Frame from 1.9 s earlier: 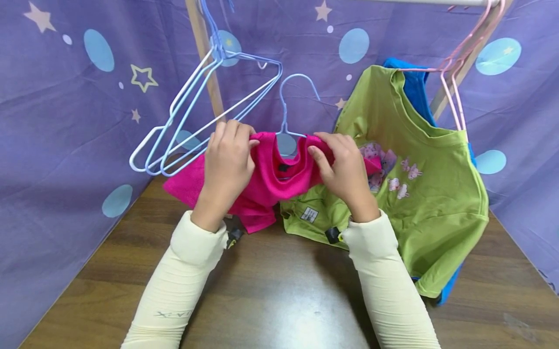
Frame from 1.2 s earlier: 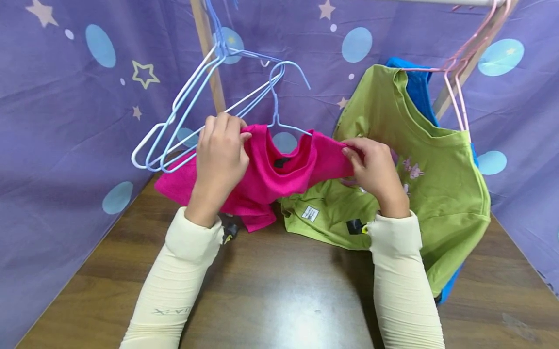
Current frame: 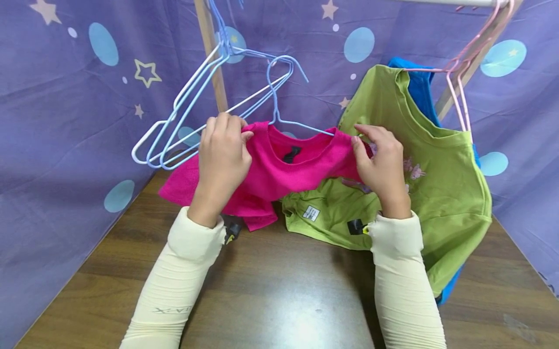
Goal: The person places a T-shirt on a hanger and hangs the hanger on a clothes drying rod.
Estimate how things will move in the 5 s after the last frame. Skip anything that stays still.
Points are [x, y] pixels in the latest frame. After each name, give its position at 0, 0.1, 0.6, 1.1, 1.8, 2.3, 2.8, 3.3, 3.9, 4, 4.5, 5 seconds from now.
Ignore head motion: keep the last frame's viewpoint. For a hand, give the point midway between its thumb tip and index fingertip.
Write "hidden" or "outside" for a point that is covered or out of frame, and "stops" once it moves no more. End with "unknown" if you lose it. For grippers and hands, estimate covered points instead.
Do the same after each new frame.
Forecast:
magenta T-shirt: [269, 182] [273, 184] [282, 186] [280, 186] [273, 183] [270, 181] [269, 176] [269, 176] [274, 188] [276, 190] [275, 193] [265, 183]
light blue wire hanger: [276, 117] [282, 119] [304, 134] [314, 137] [325, 135] [333, 133] [343, 129] [346, 128] [323, 133] [318, 134] [315, 135] [291, 116]
left hand: [240, 130] [245, 132] [265, 144] [266, 148] [242, 157] [228, 162] [221, 153] [203, 159] [245, 147] [252, 147] [251, 152] [231, 137]
right hand: [348, 132] [340, 130] [310, 140] [314, 142] [324, 140] [332, 137] [342, 133] [343, 133] [323, 139] [320, 139] [316, 141] [335, 142]

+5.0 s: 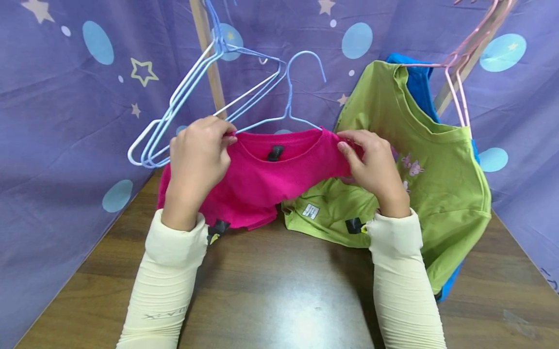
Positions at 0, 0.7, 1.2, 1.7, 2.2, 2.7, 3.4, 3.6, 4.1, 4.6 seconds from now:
magenta T-shirt: [262, 181] [261, 182] [261, 181] [262, 183] [268, 185] [275, 183] [299, 180] [303, 178] [308, 174] [307, 175]
light blue wire hanger: [288, 113] [271, 114] [263, 117] [269, 117] [280, 121] [279, 116] [306, 132] [314, 135] [316, 135] [318, 130]
left hand: [227, 135] [230, 133] [229, 132] [234, 132] [245, 139] [249, 142] [282, 160] [291, 166] [297, 168] [300, 163]
right hand: [333, 139] [338, 139] [343, 138] [342, 139] [321, 140] [293, 143] [308, 133] [309, 134] [310, 134] [312, 128]

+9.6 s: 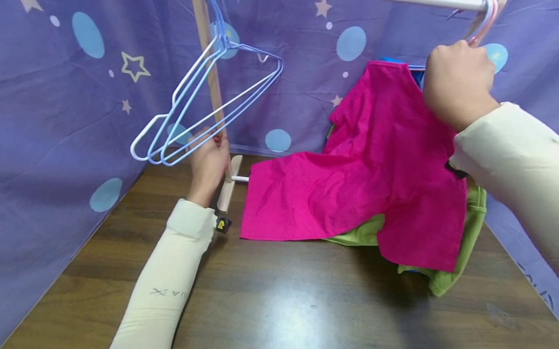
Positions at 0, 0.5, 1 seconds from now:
light blue wire hanger: hidden [417, 68] [455, 54]

